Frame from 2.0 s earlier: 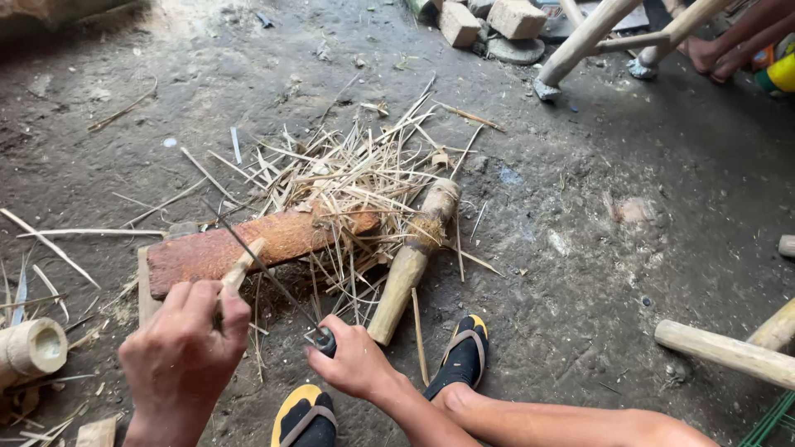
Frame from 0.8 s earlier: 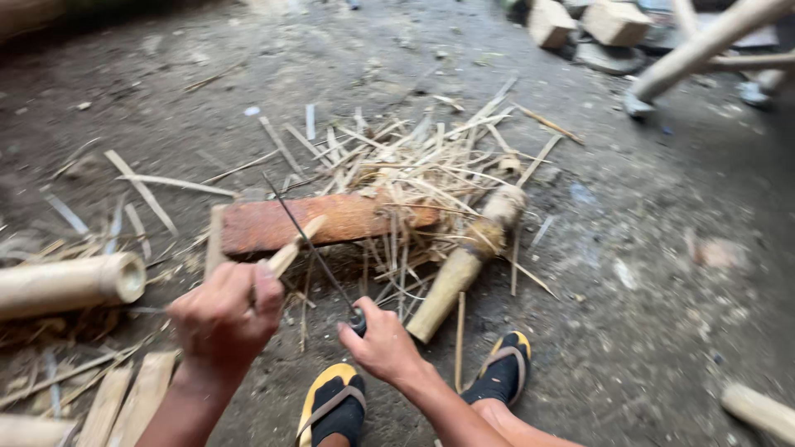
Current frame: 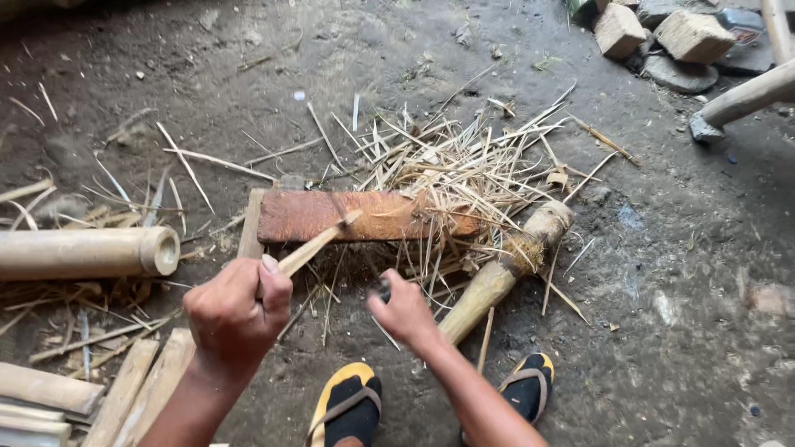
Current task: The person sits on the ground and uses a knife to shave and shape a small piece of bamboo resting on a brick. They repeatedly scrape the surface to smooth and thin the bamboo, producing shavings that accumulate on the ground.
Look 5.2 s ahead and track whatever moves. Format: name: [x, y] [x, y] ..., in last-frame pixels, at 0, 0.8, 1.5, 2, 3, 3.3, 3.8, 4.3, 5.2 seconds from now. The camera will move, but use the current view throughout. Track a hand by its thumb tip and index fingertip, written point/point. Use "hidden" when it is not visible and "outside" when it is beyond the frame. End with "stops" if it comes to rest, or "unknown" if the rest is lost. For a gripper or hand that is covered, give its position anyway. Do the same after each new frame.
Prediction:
long knife with dark handle: [376, 279] [379, 242] [334, 248] [366, 225] [353, 229] [348, 221] [333, 220] [371, 269] [469, 245]
split bamboo slat: [304, 252] [302, 236] [325, 249] [305, 241] [327, 248] [325, 242] [296, 237] [290, 232] [359, 280]
left hand: [265, 251]/[261, 275] [253, 216]/[250, 235] [330, 265]/[301, 246] [301, 259]/[273, 249] [340, 275]/[305, 257] [331, 277]/[297, 261] [290, 253]/[261, 243] [274, 236]/[246, 232] [379, 245]/[382, 242]
right hand: [377, 289]/[382, 288] [381, 275]/[393, 273] [362, 333]/[374, 329] [382, 291]/[392, 287] [368, 316]/[376, 312] [364, 322]/[373, 322] [359, 302]/[369, 302] [375, 284]/[382, 282] [443, 283]/[448, 289]

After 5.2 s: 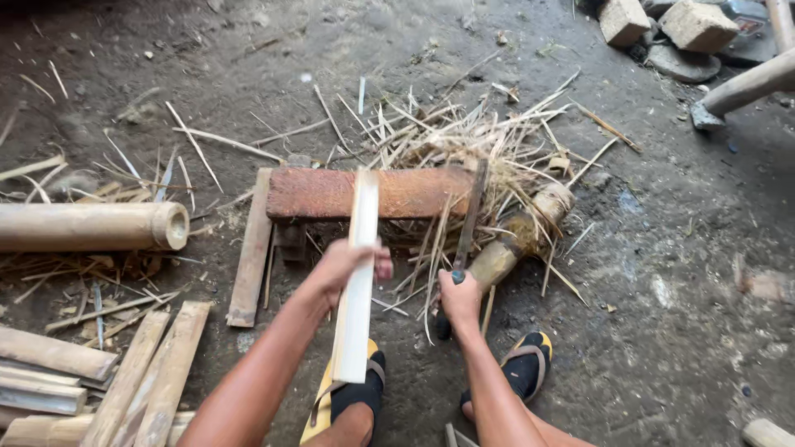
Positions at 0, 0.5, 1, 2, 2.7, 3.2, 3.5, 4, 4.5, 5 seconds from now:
long knife with dark handle: [466, 242] [407, 270] [345, 233] [338, 250] [369, 232] [386, 256] [376, 253] [332, 294] [309, 263] [359, 258]
split bamboo slat: [358, 276] [302, 190] [300, 227] [315, 232] [306, 231] [294, 220] [326, 260] [331, 258] [332, 256] [324, 261]
left hand: [377, 241]/[380, 239] [275, 171]/[268, 153] [250, 233]/[252, 220] [276, 242]/[276, 231] [248, 234]/[257, 229] [260, 213]/[253, 197] [325, 287]/[297, 274] [316, 293]/[298, 286] [308, 302]/[289, 283] [308, 313]/[289, 292]
right hand: [441, 280]/[446, 286] [397, 312]/[402, 316] [359, 300]/[372, 298] [359, 303]/[367, 298] [372, 274]/[384, 278] [393, 304]/[403, 301] [396, 320]/[407, 317] [384, 353]/[383, 333] [383, 335]/[385, 312] [390, 312]/[395, 298]

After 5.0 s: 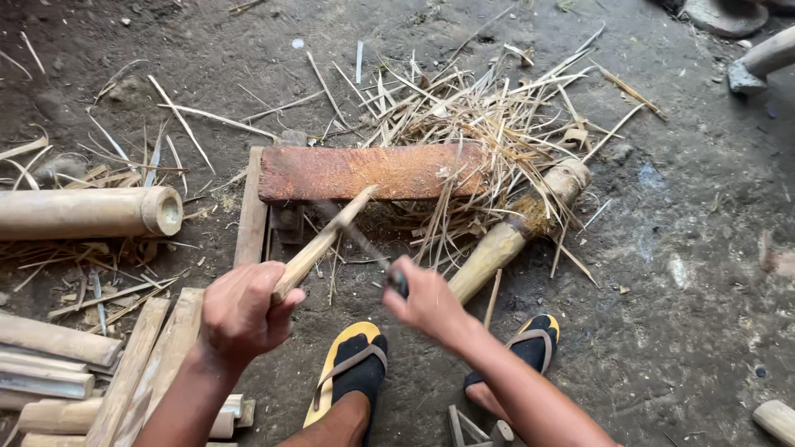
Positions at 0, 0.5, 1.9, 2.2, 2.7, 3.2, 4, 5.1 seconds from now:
long knife with dark handle: [358, 238] [353, 219] [358, 221] [375, 218] [386, 264] [379, 236] [350, 205] [372, 215]
split bamboo slat: [318, 246] [313, 256] [302, 239] [312, 226] [306, 221] [304, 220] [294, 204] [282, 205]
left hand: [304, 301]/[283, 280] [300, 292]/[278, 273] [286, 256]/[271, 252] [281, 223]/[274, 228] [300, 226]/[275, 202] [323, 229]/[286, 210] [294, 208]/[267, 202] [267, 193]/[239, 188]
right hand: [391, 294]/[397, 279] [385, 284]/[396, 274] [380, 277]/[393, 273] [374, 262]/[388, 261] [383, 304]/[392, 299] [382, 276]/[395, 270] [366, 274]/[376, 268] [372, 249]/[385, 251]

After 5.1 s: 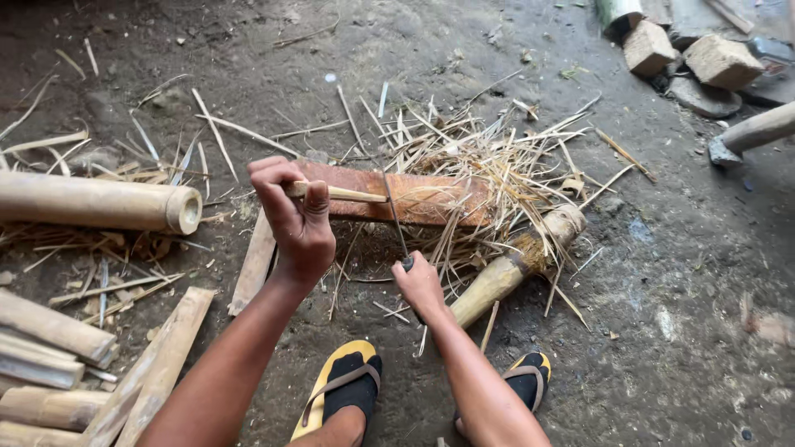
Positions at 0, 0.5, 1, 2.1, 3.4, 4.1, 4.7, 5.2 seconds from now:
long knife with dark handle: [397, 223] [398, 227] [364, 254] [283, 279] [423, 235] [447, 154] [421, 194] [401, 219]
split bamboo slat: [335, 194] [325, 192] [197, 236] [195, 321] stops
split bamboo slat: [255, 258] [255, 258] [255, 258] [194, 254] [375, 184] [415, 143] [435, 223] [423, 144]
left hand: [324, 181]/[297, 175] [315, 164]/[286, 162] [254, 229]/[232, 235] [264, 286]/[238, 265] [315, 149]/[324, 147] [377, 100]/[368, 97] [375, 157]/[373, 153] [394, 145]/[388, 142]
right hand: [394, 255]/[406, 259] [394, 262]/[403, 270] [369, 300]/[378, 306] [309, 334]/[331, 335] [414, 279]/[415, 283] [408, 237]/[420, 232] [409, 239]/[415, 240] [401, 257]/[411, 255]

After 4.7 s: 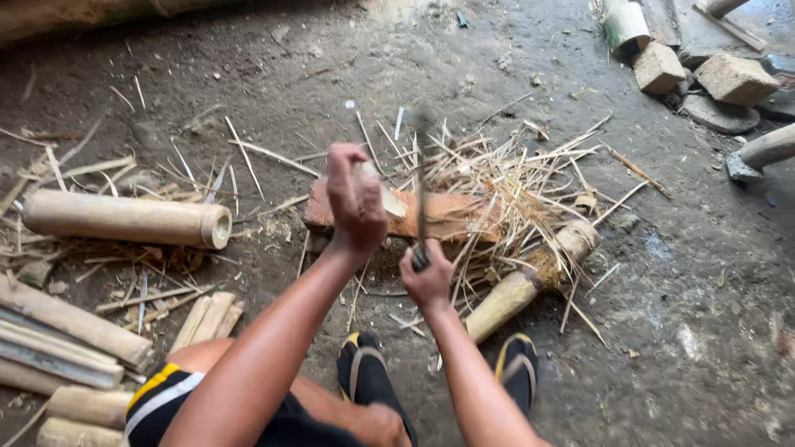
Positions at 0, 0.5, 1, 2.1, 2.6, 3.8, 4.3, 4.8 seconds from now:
long knife with dark handle: [421, 199] [404, 224] [410, 215] [353, 124] [380, 190] [408, 268] [362, 246] [380, 263]
split bamboo slat: [383, 192] [374, 158] [373, 137] [256, 153] [210, 136] [357, 267] [372, 255] [369, 248]
reddish-brown brick-like block: [405, 214] [405, 214] [405, 214] [405, 214] [395, 208] [405, 240] stops
left hand: [370, 160]/[368, 157] [387, 148]/[381, 146] [379, 127]/[374, 126] [226, 145]/[221, 141] [178, 117]/[175, 116] [326, 252]/[321, 243] [342, 259]/[335, 250] [332, 238]/[325, 230]
right hand: [409, 241]/[415, 242] [404, 261]/[414, 258] [402, 260]/[407, 263] [368, 185]/[385, 187] [358, 197]/[381, 190] [415, 347]/[429, 328] [389, 337]/[397, 318] [393, 305]/[401, 297]

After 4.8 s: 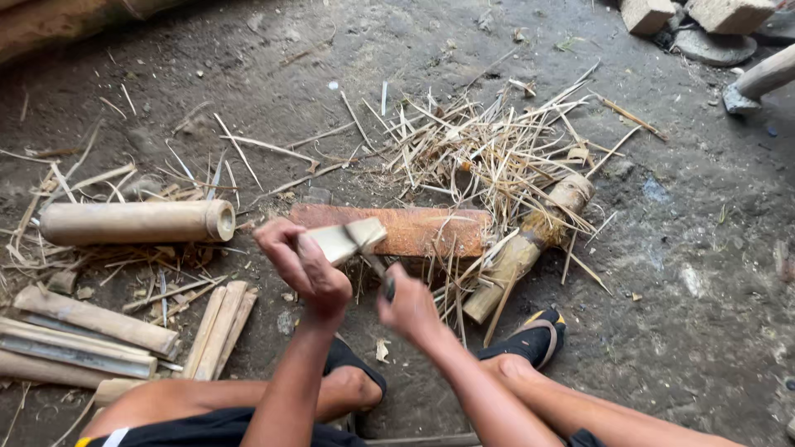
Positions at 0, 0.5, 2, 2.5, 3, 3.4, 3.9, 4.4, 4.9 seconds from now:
long knife with dark handle: [369, 255] [391, 241] [382, 218] [389, 251] [406, 246] [422, 279] [331, 282] [364, 271] [356, 284]
split bamboo slat: [340, 241] [329, 235] [326, 235] [324, 235] [342, 226] [374, 274] [370, 272] [355, 269] [355, 267]
left hand: [302, 235]/[297, 228] [280, 232]/[279, 224] [281, 245]/[269, 238] [276, 225]/[268, 217] [302, 202]/[299, 197] [363, 286]/[352, 283] [352, 299]/[348, 294] [326, 291]/[326, 292] [313, 286]/[313, 293]
right hand: [386, 294]/[394, 285] [391, 284]/[402, 277] [389, 290]/[398, 277] [398, 290]/[408, 279] [414, 302]/[426, 291] [437, 321]/[447, 302] [411, 345]/[414, 322] [400, 335]/[403, 312] [412, 326]/[414, 309]

